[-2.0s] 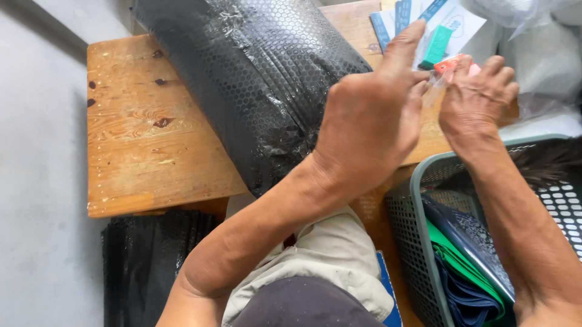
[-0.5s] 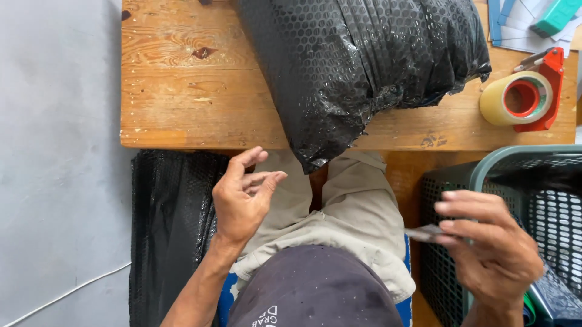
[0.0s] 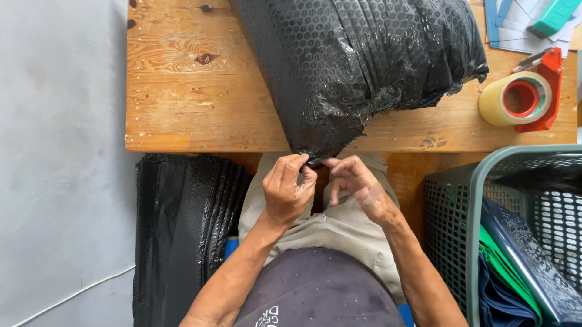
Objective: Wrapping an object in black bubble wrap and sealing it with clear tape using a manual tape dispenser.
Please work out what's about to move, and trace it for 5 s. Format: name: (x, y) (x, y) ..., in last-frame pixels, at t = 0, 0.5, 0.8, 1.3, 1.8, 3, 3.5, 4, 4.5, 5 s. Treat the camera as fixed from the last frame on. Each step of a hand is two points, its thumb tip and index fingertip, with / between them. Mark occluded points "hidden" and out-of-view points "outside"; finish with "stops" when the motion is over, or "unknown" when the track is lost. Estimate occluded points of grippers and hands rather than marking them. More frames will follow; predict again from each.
black bubble-wrapped package: (350, 45) (350, 46) (348, 42) (348, 43) (346, 42) (349, 41) (347, 39) (343, 44) (338, 48) (328, 37)
clear tape strip: (366, 195) (375, 170) (393, 195) (355, 212) (351, 191) (320, 162) (320, 161) (315, 163) (316, 161) (308, 137)
left hand: (302, 164)/(307, 157) (290, 152)/(286, 144) (306, 142)/(297, 136) (317, 139)/(316, 143) (314, 147)/(316, 140) (311, 130)/(307, 139) (317, 130)/(307, 137) (315, 131)/(304, 137) (313, 134)/(300, 138) (309, 142)/(296, 125)
right hand: (367, 197)/(334, 173) (382, 172)/(333, 156) (388, 202)/(346, 169) (338, 222)/(328, 179) (357, 196)/(333, 163) (322, 148)/(322, 144) (319, 147)/(318, 146) (322, 156)/(326, 152) (324, 156)/(318, 154) (309, 131)/(314, 132)

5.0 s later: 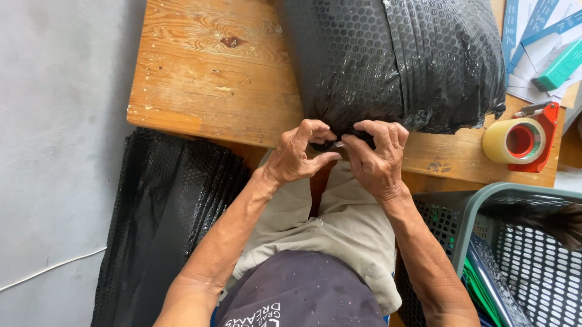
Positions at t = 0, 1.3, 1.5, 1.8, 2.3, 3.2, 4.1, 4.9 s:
left hand: (336, 150)/(328, 131) (336, 129)/(300, 92) (340, 130)/(301, 95) (341, 126)/(302, 94) (323, 123)/(304, 94) (340, 129)/(324, 119) (336, 129)/(316, 121) (335, 149)/(299, 103)
right hand: (343, 140)/(345, 140) (341, 122)/(387, 81) (353, 127)/(391, 80) (347, 127)/(387, 81) (343, 132)/(385, 81) (335, 126)/(388, 83) (353, 130)/(342, 143) (346, 150)/(387, 145)

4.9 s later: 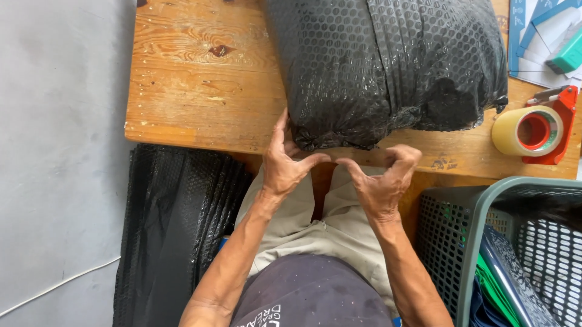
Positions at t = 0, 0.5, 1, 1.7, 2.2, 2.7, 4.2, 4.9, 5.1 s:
black bubble-wrapped package: (382, 55) (380, 53) (376, 39) (376, 40) (375, 40) (374, 39) (376, 44) (372, 36) (371, 32)
left hand: (326, 154)/(285, 108) (309, 146)/(292, 118) (319, 118)/(310, 106) (313, 131)/(301, 115) (314, 127)/(302, 129) (313, 127)/(291, 142) (304, 147)/(285, 116) (323, 116)/(309, 106) (323, 113)/(307, 101)
right hand: (338, 154)/(380, 146) (337, 141)/(364, 118) (333, 77)/(358, 22) (313, 135)/(353, 43) (318, 141)/(355, 50) (317, 135)/(353, 54) (330, 141)/(352, 56) (331, 144)/(356, 60) (337, 151)/(362, 58)

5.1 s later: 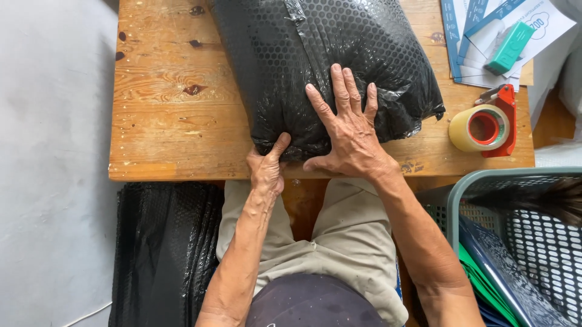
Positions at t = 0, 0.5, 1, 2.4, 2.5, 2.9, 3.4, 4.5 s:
black bubble-wrapped package: (318, 62) (303, 59) (288, 80) (293, 90) (292, 91) (298, 88) (308, 86) (305, 99)
red tape dispenser with tape roll: (486, 125) (486, 125) (486, 125) (486, 125) (486, 125) (486, 125) (486, 125) (392, 217)
left hand: (289, 135)/(276, 126) (244, 142)/(232, 137) (207, 162)/(171, 148) (320, 192)/(328, 134) (310, 189)/(325, 140) (304, 175)/(317, 149) (300, 152)/(328, 145) (317, 188)/(366, 187)
right hand: (306, 168)/(312, 85) (342, 130)/(384, 80) (401, 129)/(454, 86) (338, 139)/(333, 110) (322, 176)/(333, 130) (322, 165)/(319, 138) (316, 182)/(331, 139) (421, 224)/(412, 207)

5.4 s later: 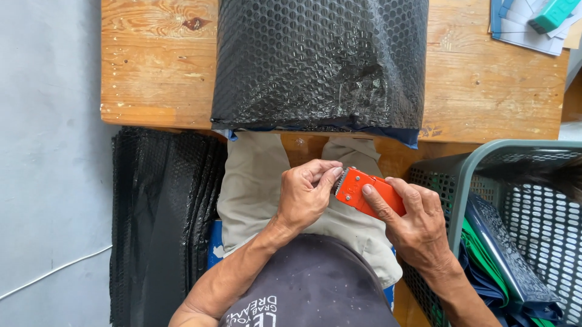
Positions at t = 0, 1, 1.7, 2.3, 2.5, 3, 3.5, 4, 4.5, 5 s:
red tape dispenser with tape roll: (371, 194) (377, 196) (356, 198) (385, 172) (438, 157) (483, 114) (507, 81) stops
clear tape strip: hidden (319, 174) (324, 179) (412, 170) (460, 166) (478, 159) (385, 150) (366, 196) (356, 221) (452, 259)
left hand: (339, 171)/(343, 167) (298, 153)/(302, 154) (315, 167)/(318, 167) (401, 192)/(404, 195) (466, 185)/(467, 173) (462, 146)/(465, 131) (341, 123)/(359, 132) (341, 161)/(356, 183) (349, 194)/(352, 202) (340, 145)/(336, 114)
right hand: (399, 201)/(368, 188) (402, 204)/(373, 191) (380, 211)/(355, 190) (402, 193)/(403, 193) (467, 183)/(464, 184) (495, 122)/(517, 87) (488, 89)/(564, 54) (398, 221)/(382, 207) (384, 249)/(383, 246) (445, 228)/(409, 187)

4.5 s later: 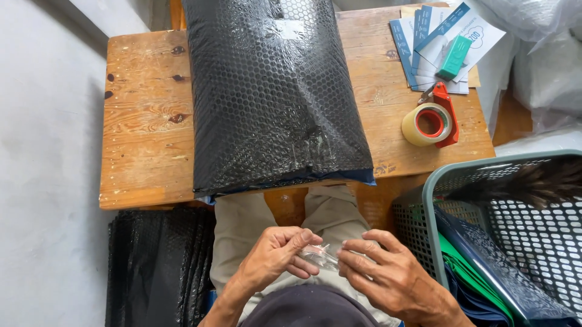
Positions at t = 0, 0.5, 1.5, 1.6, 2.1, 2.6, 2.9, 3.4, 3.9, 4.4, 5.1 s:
clear tape strip: (322, 255) (407, 273) (327, 222) (326, 222) (327, 214) (307, 213) (316, 238) (322, 228) (313, 224) (314, 239) (313, 244)
left hand: (312, 233)/(322, 241) (295, 192)/(287, 168) (293, 179)/(293, 183) (294, 179)/(291, 185) (327, 240)/(319, 223) (302, 210)/(299, 201) (299, 218)/(291, 199) (319, 211)/(310, 207) (308, 211)/(302, 195) (307, 222)/(303, 198) (304, 227)/(297, 200)
right hand: (345, 274)/(347, 272) (392, 245)/(362, 217) (330, 221)/(322, 208) (330, 222)/(323, 207) (329, 208)/(331, 197) (321, 220)/(317, 203) (332, 235)/(325, 220) (336, 231)/(331, 219) (327, 236)/(321, 222) (330, 254)/(327, 238) (332, 253)/(325, 240)

